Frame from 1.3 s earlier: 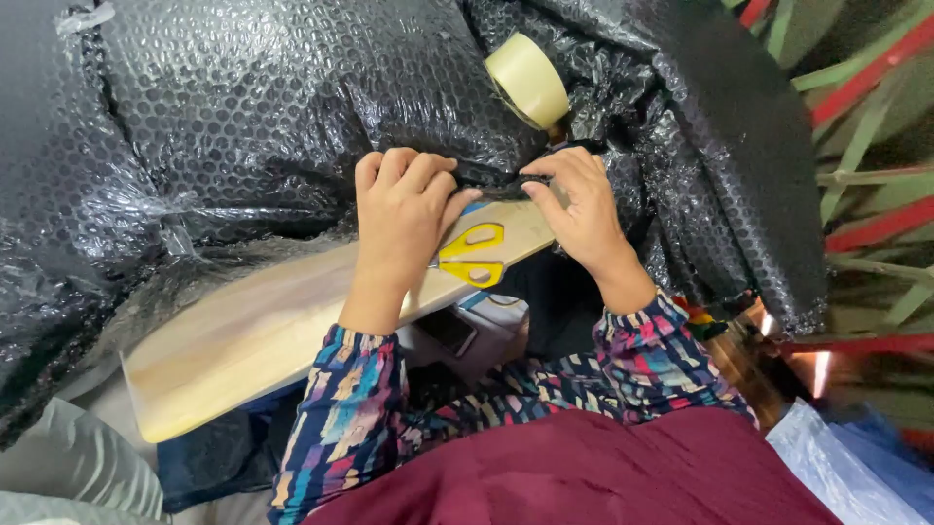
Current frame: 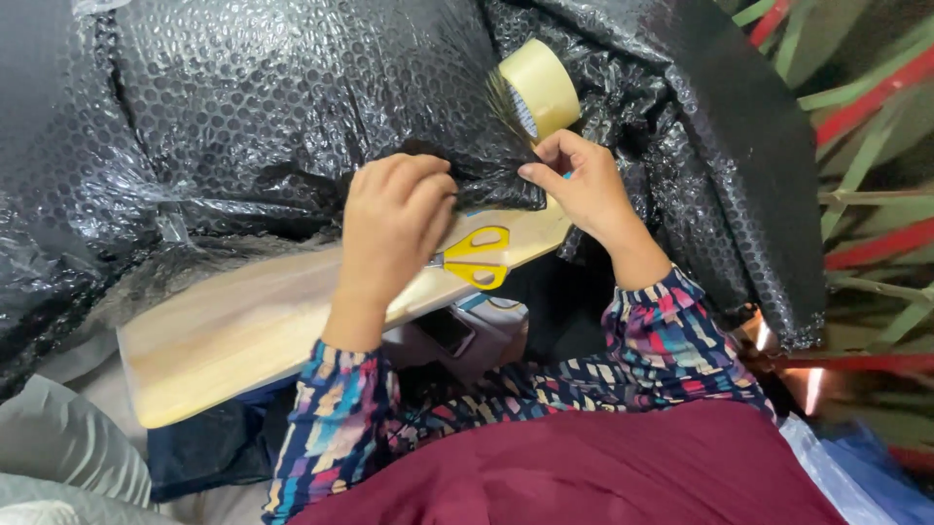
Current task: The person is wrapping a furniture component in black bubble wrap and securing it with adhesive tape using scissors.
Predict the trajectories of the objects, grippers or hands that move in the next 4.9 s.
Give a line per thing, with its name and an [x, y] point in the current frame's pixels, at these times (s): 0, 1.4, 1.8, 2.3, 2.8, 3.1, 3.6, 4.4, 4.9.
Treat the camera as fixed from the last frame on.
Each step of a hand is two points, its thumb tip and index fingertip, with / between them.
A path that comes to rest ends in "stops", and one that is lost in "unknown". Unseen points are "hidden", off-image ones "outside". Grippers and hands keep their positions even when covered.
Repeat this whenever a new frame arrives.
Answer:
black bubble-wrapped furniture piece: [263, 124] [208, 166] [204, 166] [191, 165] [192, 167] [191, 171] [190, 170] [186, 170] [180, 167]
short strip of clear tape: hidden hidden hidden [394, 180] [394, 180] [394, 180] [392, 184] [418, 217] [409, 190]
left hand: [454, 191]/[451, 186] [326, 213]/[311, 207] [305, 203]/[297, 205] [379, 197]/[376, 182] [383, 200]/[368, 199] [380, 197]/[367, 201] [381, 196]/[366, 198] [366, 199]/[370, 182] [324, 243]/[298, 215]
right hand: [526, 170]/[535, 161] [541, 166]/[546, 149] [545, 166]/[551, 153] [566, 144]/[572, 126] [403, 209]/[399, 195] [394, 220]/[388, 201] [396, 214]/[388, 203] [457, 207]/[439, 197] [412, 210]/[419, 186]

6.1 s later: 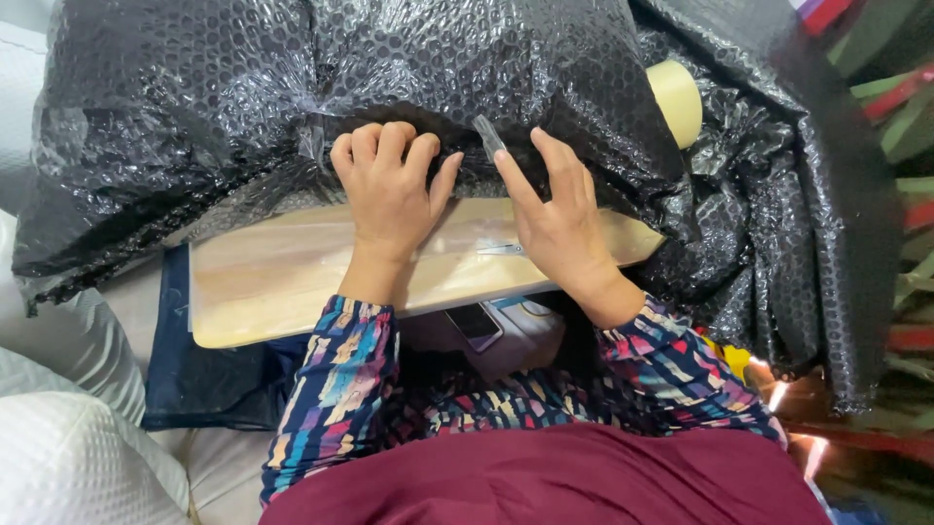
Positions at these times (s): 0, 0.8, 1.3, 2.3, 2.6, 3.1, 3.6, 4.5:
black bubble-wrapped furniture piece: [350, 95] [349, 98] [351, 96] [353, 90] [356, 88] [361, 90] [413, 71] [443, 55]
left hand: [459, 150]/[432, 150] [453, 151]/[442, 157] [459, 150]/[473, 134] [478, 149]/[471, 123] [482, 157]/[474, 124] [486, 164]/[475, 128] [485, 169]/[467, 131] [634, 222]/[650, 191]
right hand: [520, 180]/[497, 153] [510, 182]/[490, 158] [506, 187]/[489, 157] [502, 208]/[493, 171] [499, 210]/[500, 169] [611, 219]/[644, 192] [650, 196]/[662, 199] [657, 208]/[666, 202]

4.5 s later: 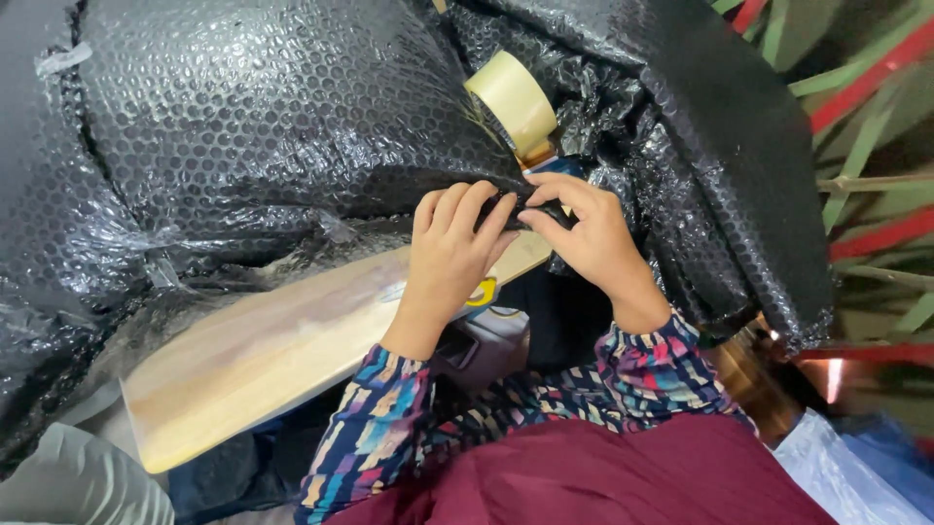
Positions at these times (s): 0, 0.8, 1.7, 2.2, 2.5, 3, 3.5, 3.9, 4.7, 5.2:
roll of clear packing tape: [511, 104] [511, 104] [511, 104] [511, 104] [511, 104] [511, 104] [511, 104] [511, 104] [506, 99] [504, 74]
black bubble-wrapped furniture piece: [241, 146] [245, 157] [239, 157] [238, 156] [240, 158] [239, 161] [244, 159] [238, 160] [227, 152] [183, 249]
left hand: [514, 226]/[512, 194] [501, 227]/[503, 210] [508, 214]/[512, 205] [515, 229]/[522, 225] [516, 234]/[517, 226] [503, 224]/[498, 207] [500, 220]/[493, 210] [499, 221]/[492, 210] [469, 197]/[464, 190] [445, 200]/[425, 164]
right hand: [523, 210]/[529, 201] [562, 206]/[542, 197] [558, 197]/[563, 177] [521, 228]/[524, 203] [521, 222]/[509, 207] [522, 204]/[506, 199] [511, 244]/[515, 196] [517, 214]/[516, 205] [520, 99]/[531, 57] [530, 119]/[572, 57]

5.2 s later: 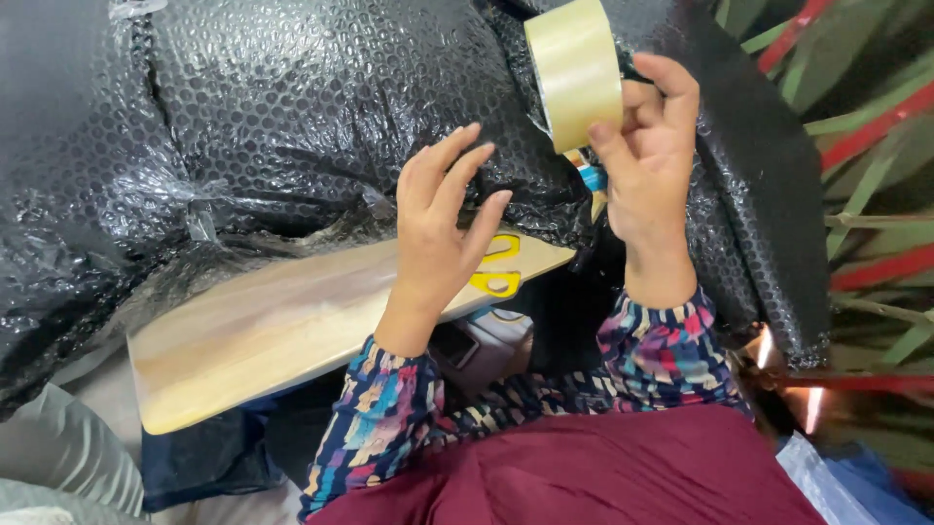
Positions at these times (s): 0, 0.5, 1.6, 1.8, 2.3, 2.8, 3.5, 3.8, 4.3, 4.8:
roll of clear packing tape: [575, 74] [374, 279] [341, 314] [338, 317] [339, 317] [347, 318] [327, 327] [334, 339] [332, 343] [329, 328]
yellow-handled scissors: [489, 267] [489, 267] [489, 267] [489, 267] [489, 267] [489, 267] [489, 267] [489, 267] [489, 267] [463, 275]
left hand: [502, 187]/[490, 149] [378, 319]/[327, 267] [363, 359]/[319, 312] [353, 350]/[310, 309] [352, 351]/[313, 307] [359, 359]/[321, 312] [323, 342]/[306, 333] [329, 335]/[335, 344] [325, 339]/[338, 325] [327, 325]/[333, 313]
right hand: [593, 119]/[641, 66] [402, 321]/[420, 275] [344, 321]/[342, 312] [329, 331]/[327, 320] [333, 328]/[336, 316] [339, 300]/[339, 297] [314, 300]/[318, 307] [312, 299]/[315, 303] [305, 299]/[311, 312] [483, 273]/[484, 266]

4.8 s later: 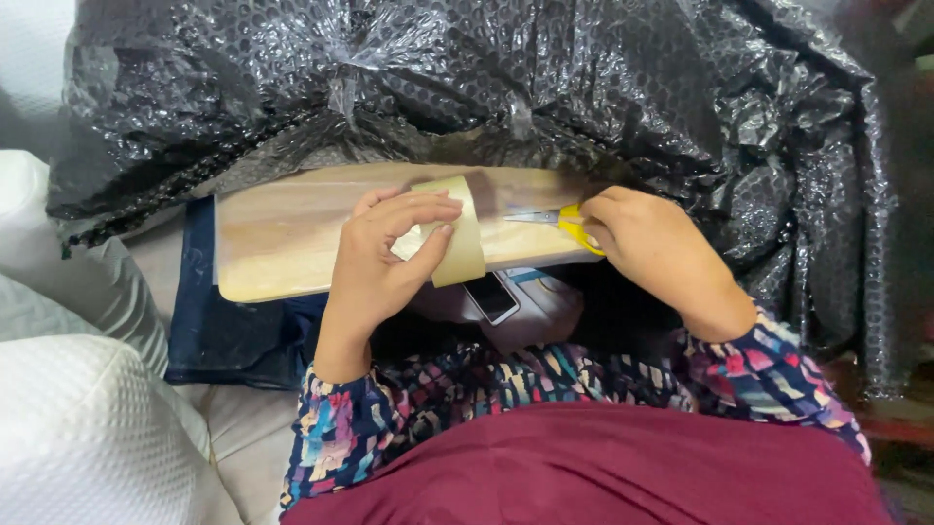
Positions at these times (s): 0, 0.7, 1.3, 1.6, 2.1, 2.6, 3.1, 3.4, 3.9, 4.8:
yellow-handled scissors: [566, 222] [571, 219] [561, 227] [555, 230] [547, 225] [533, 221] [533, 219] [533, 215] [534, 210] [524, 210]
left hand: [451, 229]/[460, 218] [459, 224]/[461, 230] [455, 226]/[423, 232] [458, 216]/[437, 224] [452, 230]/[461, 208] stops
right hand: [589, 223]/[588, 218] [589, 236]/[597, 233] [583, 244]/[571, 237] [579, 257]/[564, 209] [583, 250]/[552, 205] [575, 243]/[542, 203] [567, 242]/[535, 199] [563, 227]/[533, 205] [565, 220]/[537, 198] [555, 222]/[526, 198]

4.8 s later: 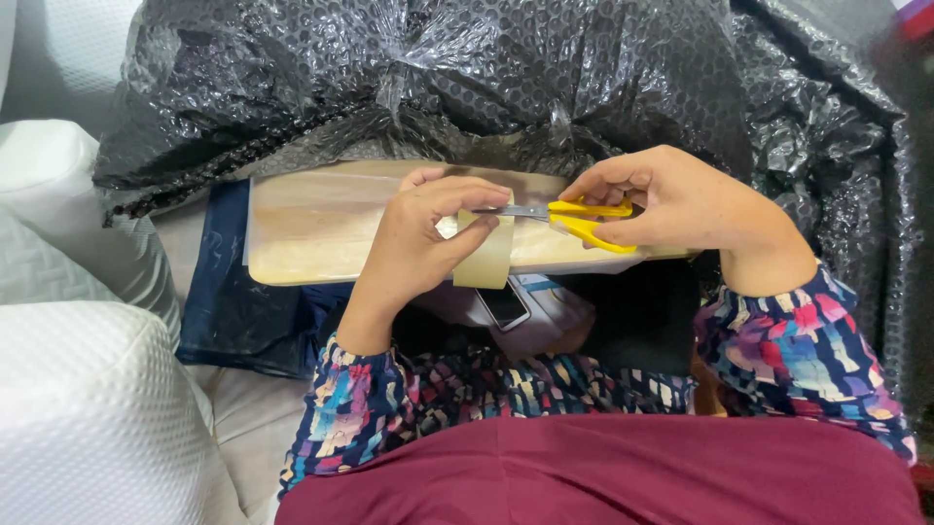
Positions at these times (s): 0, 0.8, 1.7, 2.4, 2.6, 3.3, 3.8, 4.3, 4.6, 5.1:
roll of clear packing tape: [483, 244] [485, 245] [485, 242] [512, 235] [511, 228] [599, 234] [762, 203] [843, 113] [788, 74] [763, 88]
yellow-handled scissors: [560, 216] [555, 218] [561, 208] [559, 226] [556, 229] [637, 227] stops
short strip of clear tape: hidden hidden [482, 163] [487, 146] [489, 146] [595, 130] [807, 42] [707, 0] [677, 82] [690, 133]
left hand: [493, 220]/[507, 206] [495, 221]/[508, 208] [491, 218]/[498, 157] [507, 208]/[498, 137] [508, 205]/[500, 136] [595, 205]/[609, 139] [794, 165]/[816, 42] [729, 121]/outside [681, 144]/[684, 74] [677, 189]/[702, 146]
right hand: [591, 230]/[562, 205] [587, 232]/[555, 202] [586, 227]/[561, 200] [561, 233]/[574, 225] [560, 245]/[571, 223] [715, 350]/[754, 255] [717, 272]/[804, 186] [807, 169]/[873, 107] [769, 109]/[806, 61] [752, 127]/[823, 65]

